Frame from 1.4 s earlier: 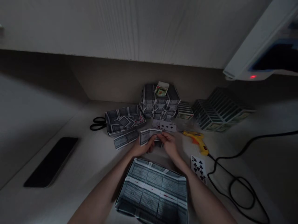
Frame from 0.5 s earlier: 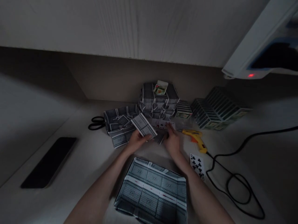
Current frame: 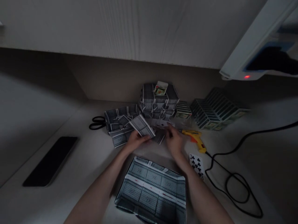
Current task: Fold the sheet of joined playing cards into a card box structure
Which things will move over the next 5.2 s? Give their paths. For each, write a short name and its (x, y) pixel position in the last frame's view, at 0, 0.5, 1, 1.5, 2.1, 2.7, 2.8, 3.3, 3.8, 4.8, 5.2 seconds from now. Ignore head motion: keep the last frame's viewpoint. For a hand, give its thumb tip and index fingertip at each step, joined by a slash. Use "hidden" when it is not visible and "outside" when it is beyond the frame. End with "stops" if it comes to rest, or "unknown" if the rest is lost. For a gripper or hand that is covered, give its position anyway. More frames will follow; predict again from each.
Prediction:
strip of joined playing cards: (142, 127) (152, 134) (146, 134) (145, 136) (146, 136) (148, 136) (148, 136) (148, 137) (148, 137) (149, 136) (148, 131)
single playing card: (167, 124) (170, 125) (168, 125) (164, 129) (162, 132) (162, 133) (161, 133) (158, 134) (157, 134) (157, 134) hidden
left hand: (150, 137)/(149, 131) (148, 138)/(146, 136) (143, 134)/(145, 126) (144, 132)/(143, 128) (143, 133)/(142, 129) (145, 135)/(144, 130) (144, 134)/(143, 130) (146, 134)/(144, 130) (147, 134)/(144, 131) (146, 134)/(145, 130) (145, 130)/(144, 126)
right hand: (168, 132)/(166, 125) (170, 127)/(170, 126) (168, 128)/(168, 126) (164, 133)/(164, 137) (161, 136)/(162, 143) (162, 134)/(162, 136) (161, 134)/(161, 137) (160, 134)/(157, 138) (159, 134)/(157, 138) (160, 133)/(157, 135) (163, 132)/(165, 127)

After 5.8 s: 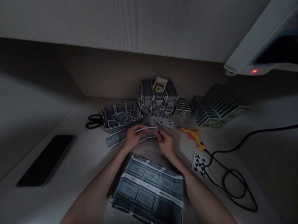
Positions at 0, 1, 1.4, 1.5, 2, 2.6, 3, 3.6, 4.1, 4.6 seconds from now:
strip of joined playing cards: (147, 131) (157, 121) (146, 130) (144, 130) (145, 132) (149, 130) (150, 129) (150, 128) (150, 128) (148, 124)
small folded playing-card panel: hidden (156, 136) (156, 136) (156, 136) (156, 136) (156, 136) (153, 144) (150, 149) stops
left hand: (148, 130)/(147, 128) (142, 125)/(146, 123) (141, 128)/(143, 123) (140, 128)/(142, 123) (141, 128)/(143, 124) (146, 128)/(148, 127) (145, 127)/(145, 124) (143, 127)/(141, 125) stops
right hand: (154, 133)/(153, 128) (166, 127)/(165, 126) (161, 132)/(157, 127) (159, 134)/(157, 125) (160, 137)/(158, 127) (163, 129)/(161, 128) (163, 136)/(163, 142) (165, 133)/(160, 132) (167, 130)/(166, 125) (170, 125)/(172, 123)

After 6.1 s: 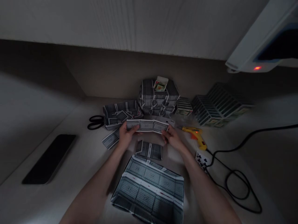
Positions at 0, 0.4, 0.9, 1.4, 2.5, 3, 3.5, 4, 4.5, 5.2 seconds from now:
left hand: (139, 127)/(136, 124) (139, 126)/(136, 124) (139, 126)/(137, 124) (140, 126)/(137, 124) (141, 126)/(138, 124) (141, 127)/(139, 124) (140, 127)/(139, 125) (142, 130)/(141, 128) stops

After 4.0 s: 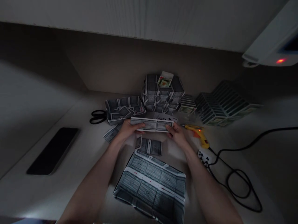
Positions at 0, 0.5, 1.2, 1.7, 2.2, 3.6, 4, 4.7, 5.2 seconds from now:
left hand: (145, 126)/(143, 124) (145, 126)/(143, 124) (146, 125)/(144, 125) (147, 126)/(146, 126) (149, 127)/(147, 126) (149, 130)/(143, 109) (149, 126)/(144, 111) (150, 125)/(144, 113) (150, 126)/(148, 123)
right hand: (166, 126)/(166, 126) (166, 126)/(166, 127) (164, 126)/(164, 126) (162, 126)/(163, 128) (162, 125)/(163, 128) (164, 125)/(166, 119) (162, 125)/(162, 128) (164, 125)/(164, 126) (170, 121)/(163, 125)

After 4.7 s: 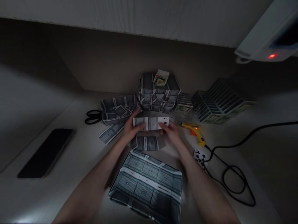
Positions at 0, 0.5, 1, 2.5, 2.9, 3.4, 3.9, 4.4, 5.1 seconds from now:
strip of joined playing cards: (149, 123) (147, 124) (146, 125) (146, 127) (147, 128) (148, 126) (148, 125) (144, 124) (142, 127)
single playing card, two of clubs: (163, 123) (161, 123) (161, 125) (154, 127) (155, 127) (156, 126) (155, 122) hidden hidden
left hand: (146, 125)/(141, 112) (147, 126)/(145, 123) (147, 125)/(145, 124) (148, 127)/(146, 123) (150, 128)/(148, 124) (149, 128)/(149, 126) (144, 125)/(145, 120) (145, 128)/(145, 120) (145, 125)/(143, 123)
right hand: (160, 124)/(161, 125) (167, 119)/(159, 124) (160, 127)/(158, 126) (156, 125)/(157, 128) (156, 125)/(155, 126) (158, 123)/(156, 126) (160, 123)/(157, 127) (165, 126)/(163, 119) (168, 127)/(165, 118)

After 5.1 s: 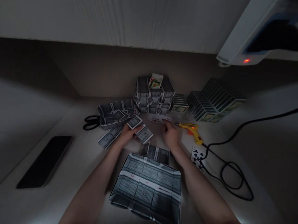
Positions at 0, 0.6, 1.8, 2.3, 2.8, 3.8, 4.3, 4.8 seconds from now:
strip of joined playing cards: (140, 129) (143, 127) (139, 121) (138, 120) (137, 122) (137, 124) stops
single playing card, ace of clubs: (162, 119) (161, 119) (160, 122) (159, 121) (157, 124) (155, 127) stops
left hand: (143, 128)/(141, 125) (140, 126)/(139, 121) (139, 125)/(132, 117) (137, 124)/(130, 116) (137, 124)/(130, 116) (138, 126)/(132, 116) stops
right hand: (165, 128)/(163, 120) (161, 128)/(159, 120) (162, 123)/(163, 122) (160, 123)/(163, 121) (157, 126)/(160, 125) (158, 129)/(158, 126) stops

